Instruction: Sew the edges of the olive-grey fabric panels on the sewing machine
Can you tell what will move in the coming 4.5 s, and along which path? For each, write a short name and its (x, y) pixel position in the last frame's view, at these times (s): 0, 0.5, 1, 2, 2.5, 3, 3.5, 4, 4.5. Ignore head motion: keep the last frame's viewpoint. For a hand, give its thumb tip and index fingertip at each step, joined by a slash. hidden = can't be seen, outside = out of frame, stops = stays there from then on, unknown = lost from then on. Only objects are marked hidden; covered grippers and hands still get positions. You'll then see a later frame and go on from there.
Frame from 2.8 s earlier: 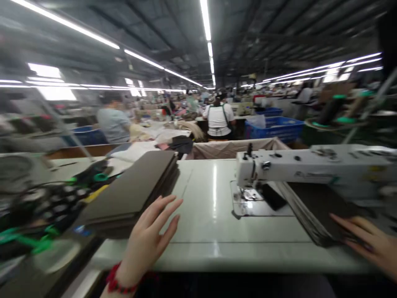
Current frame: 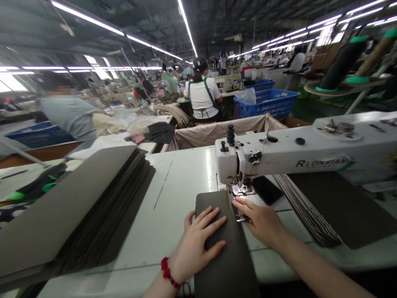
olive-grey fabric panel: (222, 244) (222, 242) (221, 240) (219, 212) (216, 191) (211, 178) (210, 171) stops
left hand: (221, 241)/(227, 219) (219, 239)/(226, 217) (218, 235)/(225, 215) (217, 235)/(225, 216) (219, 237)/(225, 217) (223, 226)/(226, 205) (223, 214)/(224, 194) (224, 212)/(224, 194) (223, 210)/(224, 194)

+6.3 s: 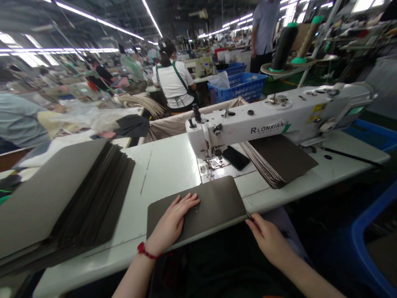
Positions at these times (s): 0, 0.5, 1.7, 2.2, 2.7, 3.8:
olive-grey fabric panel: (198, 209) (201, 209) (101, 195) (57, 185) (45, 196) (45, 196)
olive-grey fabric panel: (284, 156) (284, 156) (284, 156) (284, 156) (283, 156) (204, 209)
small thread snips: (250, 218) (245, 221) (267, 193) (284, 189) (298, 182) (216, 183)
left hand: (179, 214)/(199, 202) (175, 226)/(183, 208) outside (47, 225)/(59, 199) (81, 227)/(69, 205) (205, 206)/(209, 188)
right hand: (251, 222)/(253, 228) (243, 220)/(233, 206) (253, 193)/(247, 185) (275, 192)/(270, 178) (304, 188)/(291, 175) (221, 183)/(210, 173)

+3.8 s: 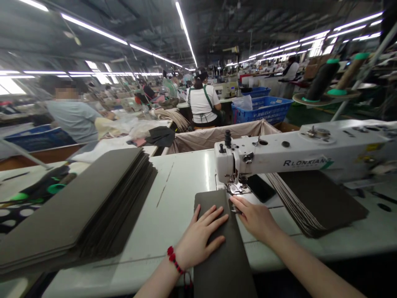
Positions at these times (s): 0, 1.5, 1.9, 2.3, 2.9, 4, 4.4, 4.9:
olive-grey fabric panel: (220, 240) (221, 234) (219, 224) (217, 211) (214, 190) (209, 173) stops
left hand: (222, 238)/(230, 217) (220, 232)/(228, 214) (220, 232)/(227, 213) (220, 231)/(227, 213) (220, 229)/(226, 212) (221, 208)/(221, 191) stops

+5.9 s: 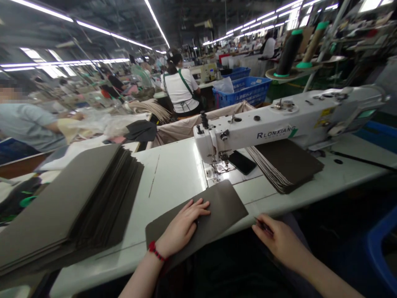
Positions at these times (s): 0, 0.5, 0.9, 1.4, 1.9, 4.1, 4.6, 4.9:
olive-grey fabric panel: (198, 219) (204, 216) (204, 216) (205, 215) (206, 214) (68, 193) (65, 196) (65, 196)
olive-grey fabric panel: (288, 161) (288, 161) (288, 161) (288, 161) (288, 161) (288, 161) (285, 167) (258, 207)
small thread snips: (261, 224) (260, 223) (275, 216) (262, 221) (263, 217) hidden (288, 205) (278, 191)
left hand: (190, 225)/(209, 216) (199, 217)/(217, 212) (199, 218)/(217, 212) (203, 218)/(218, 213) (216, 251)/(220, 214) (71, 240)/(75, 218) (184, 221)/(195, 210) (238, 224)/(246, 205)
right hand: (256, 226)/(259, 231) (257, 226)/(260, 232) (268, 215)/(271, 221) (259, 224)/(262, 233) (259, 223)/(256, 210) (284, 186)/(283, 166) (300, 205)/(280, 191) (263, 251)/(250, 249)

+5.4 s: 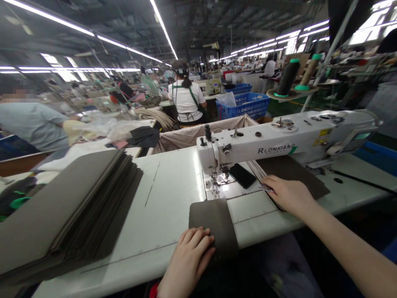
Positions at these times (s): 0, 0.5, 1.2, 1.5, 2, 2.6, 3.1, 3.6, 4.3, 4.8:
olive-grey fabric panel: (213, 236) (203, 243) (208, 220) (209, 218) (208, 218) (206, 214) (205, 204) (202, 190) (196, 174) (193, 167)
small thread snips: (267, 188) (218, 199) (225, 200) stops
left hand: (212, 249)/(217, 241) (204, 238)/(210, 218) (209, 213)/(213, 196) (209, 212)/(214, 195) (209, 212)/(214, 195) (206, 209)/(211, 194) (206, 208)/(211, 195) (206, 208)/(211, 195) (205, 206)/(208, 192) (207, 204)/(204, 186)
right hand: (268, 189)/(262, 184) (223, 200)/(212, 190) (231, 199)/(218, 189) stops

